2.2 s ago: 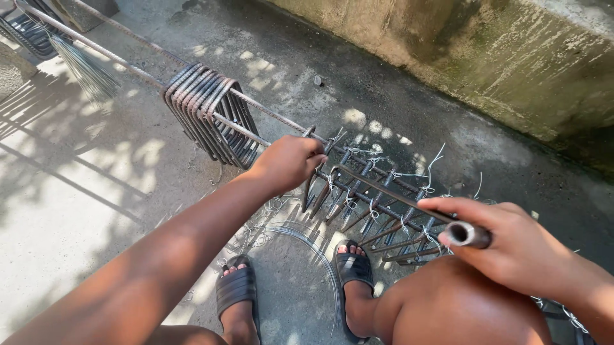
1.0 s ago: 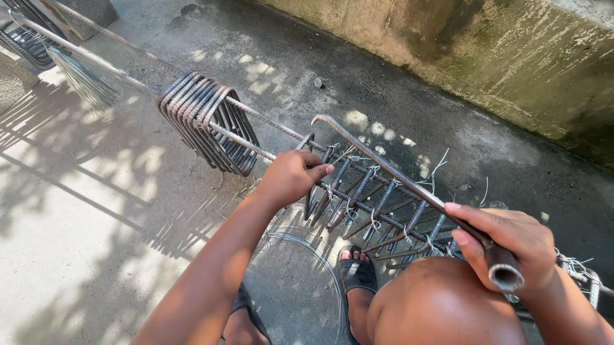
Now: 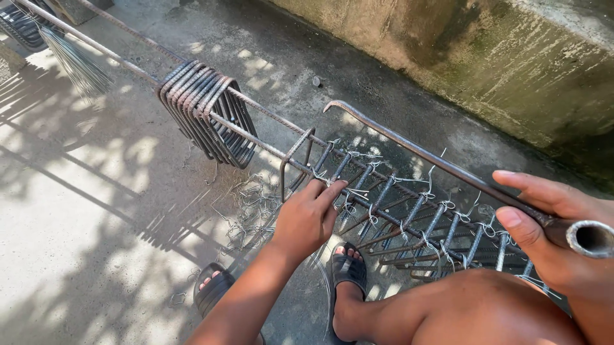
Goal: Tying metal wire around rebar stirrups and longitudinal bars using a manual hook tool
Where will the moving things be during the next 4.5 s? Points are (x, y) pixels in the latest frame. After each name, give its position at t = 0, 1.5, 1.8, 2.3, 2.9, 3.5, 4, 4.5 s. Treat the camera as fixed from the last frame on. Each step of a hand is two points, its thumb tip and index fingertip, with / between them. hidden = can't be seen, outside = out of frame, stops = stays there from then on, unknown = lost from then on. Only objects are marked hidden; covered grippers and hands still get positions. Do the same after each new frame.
steel hook tool with T-handle: (460, 174) (445, 201) (441, 200) (444, 201) (418, 196) (406, 199) (542, 271) (464, 303)
left hand: (332, 205)/(343, 182) (298, 212)/(330, 198) (293, 215)/(325, 197) (286, 206)/(321, 187) (324, 210)/(319, 207) (309, 208)/(305, 207) (293, 203)/(286, 208) (325, 223)/(332, 223)
right hand: (504, 217)/(508, 176) (495, 239)/(488, 210) (492, 238)/(486, 210) (494, 235)/(485, 208) (466, 211)/(459, 199) (453, 218)/(449, 201) outside (503, 318)/(493, 304)

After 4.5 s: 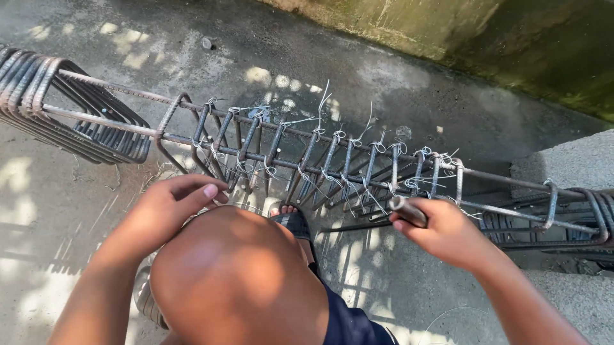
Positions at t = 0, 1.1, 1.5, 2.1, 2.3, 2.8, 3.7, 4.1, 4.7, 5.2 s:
steel hook tool with T-handle: (369, 225) (380, 231) (484, 129) (120, 24) (68, 24) (115, 64) (142, 72) (139, 68) (166, 66) (156, 86)
rectangular rebar stirrup: (171, 132) (171, 132) (171, 132) (171, 132) (171, 132) (162, 123) stops
left hand: (209, 192)/(222, 190) (252, 198)/(266, 210) (130, 212)/(134, 208) (46, 143)/(50, 145) (119, 160)/(122, 161) (165, 147)/(165, 153) stops
right hand: (400, 227)/(393, 218) (409, 220)/(401, 223) (551, 125)/(538, 98) outside (142, 31)/(102, 2) (182, 65)/(143, 48) (201, 73)/(184, 57) (199, 68)/(179, 56) (221, 63)/(202, 45) (211, 86)/(203, 73)

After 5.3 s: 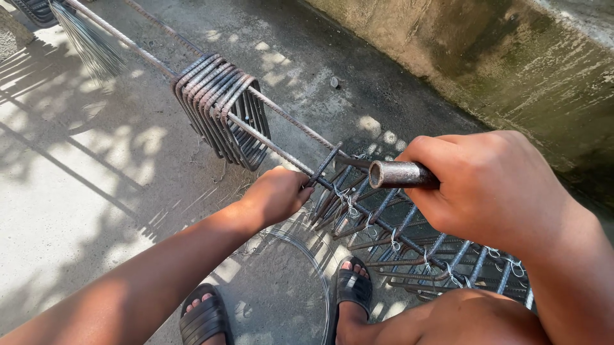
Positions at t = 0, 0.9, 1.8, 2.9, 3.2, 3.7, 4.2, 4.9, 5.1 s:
steel hook tool with T-handle: (363, 164) (361, 163) (362, 172) (387, 134) (362, 148) (352, 157) (368, 142) hidden hidden
rectangular rebar stirrup: (319, 172) (317, 172) (316, 171) (317, 168) (314, 171) (316, 170) (318, 171) (319, 187) (319, 187)
left hand: (306, 191)/(302, 193) (307, 190)/(304, 192) (305, 188)/(300, 188) (305, 187)/(300, 188) (304, 187)/(300, 188) (307, 187)/(303, 190) (307, 189)/(303, 191) (293, 196)/(276, 195) (238, 201)/(229, 203)
right hand: (418, 181)/(417, 171) (418, 181)/(417, 170) (419, 185)/(422, 176) (448, 151)/(448, 138) (426, 170)/(414, 150) (411, 175)/(403, 158) (426, 164)/(419, 145) unknown

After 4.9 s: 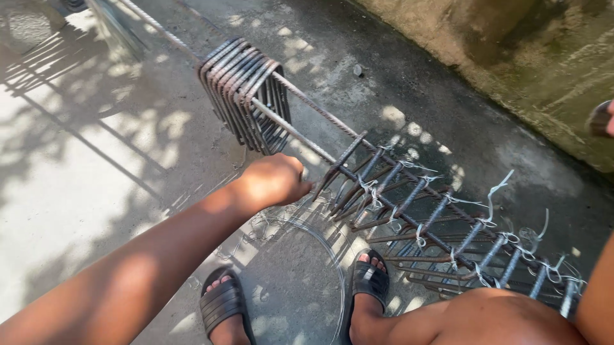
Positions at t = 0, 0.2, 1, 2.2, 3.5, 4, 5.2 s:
steel hook tool with T-handle: hidden hidden (403, 189) (393, 259) (310, 254) (317, 258) (311, 233)
bent piece of tie wire: hidden (222, 254) (223, 253) (265, 263) (253, 273) (272, 260) (254, 248)
left hand: (311, 186)/(293, 184) (255, 189)/(246, 191) (210, 259)/(225, 244) (303, 265)/(294, 265) (237, 252)/(240, 265) (279, 260)/(296, 279) (263, 251)/(265, 246)

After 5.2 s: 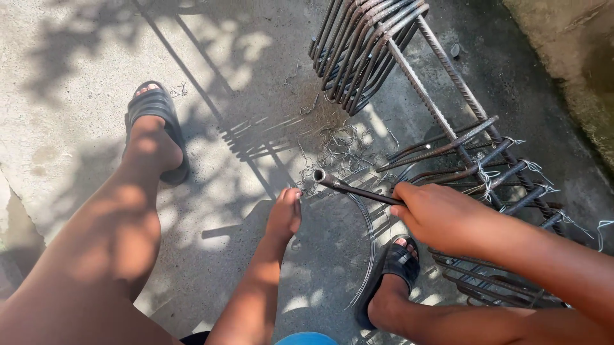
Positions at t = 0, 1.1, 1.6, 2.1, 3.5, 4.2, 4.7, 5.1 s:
steel hook tool with T-handle: (379, 197) (296, 190) (300, 196) (303, 184) (307, 188) (320, 230) stops
bent piece of tie wire: (299, 190) (285, 191) (278, 189) (282, 189) (278, 189) (287, 165) (341, 140) (412, 186)
left hand: (298, 196)/(301, 193) (283, 199)/(282, 201) (270, 189)/(273, 202) (274, 185)/(284, 190) (267, 187)/(278, 192) (276, 156)/(287, 173) (337, 123)/(349, 150) (404, 177)/(386, 178)
right hand: (400, 210)/(402, 205) (303, 198)/(314, 206) (307, 205)/(315, 216) (307, 192)/(312, 199) (309, 196)/(315, 208) (296, 165)/(296, 164) (364, 171)/(360, 175) (438, 224)/(448, 230)

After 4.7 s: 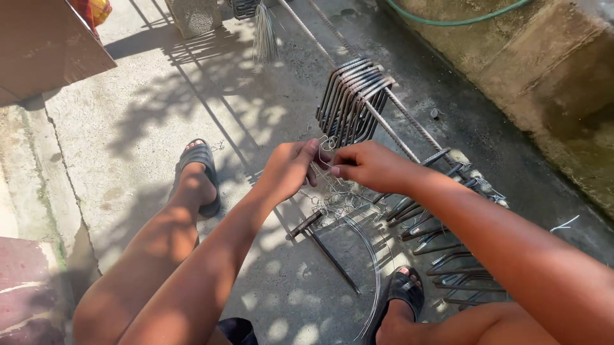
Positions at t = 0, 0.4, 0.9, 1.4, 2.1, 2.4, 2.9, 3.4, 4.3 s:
bent piece of tie wire: (323, 153) (370, 176) (379, 155) (375, 152) (353, 161) (363, 155) (373, 150) (367, 141) (393, 125)
left hand: (318, 142)/(331, 161) (359, 166)/(355, 174) (381, 146)/(392, 122) (378, 143)/(385, 143) (357, 143)/(370, 151) (358, 149)/(363, 158) (357, 147)/(369, 122) (349, 131)/(351, 171) (398, 139)/(383, 155)
right hand: (340, 172)/(339, 177) (392, 200)/(403, 207) (390, 175)/(369, 180) (385, 183)/(376, 192) (399, 185)/(386, 187) (401, 172)/(384, 161) (391, 184)/(371, 194) (384, 150)/(376, 155) (409, 117)/(408, 148)

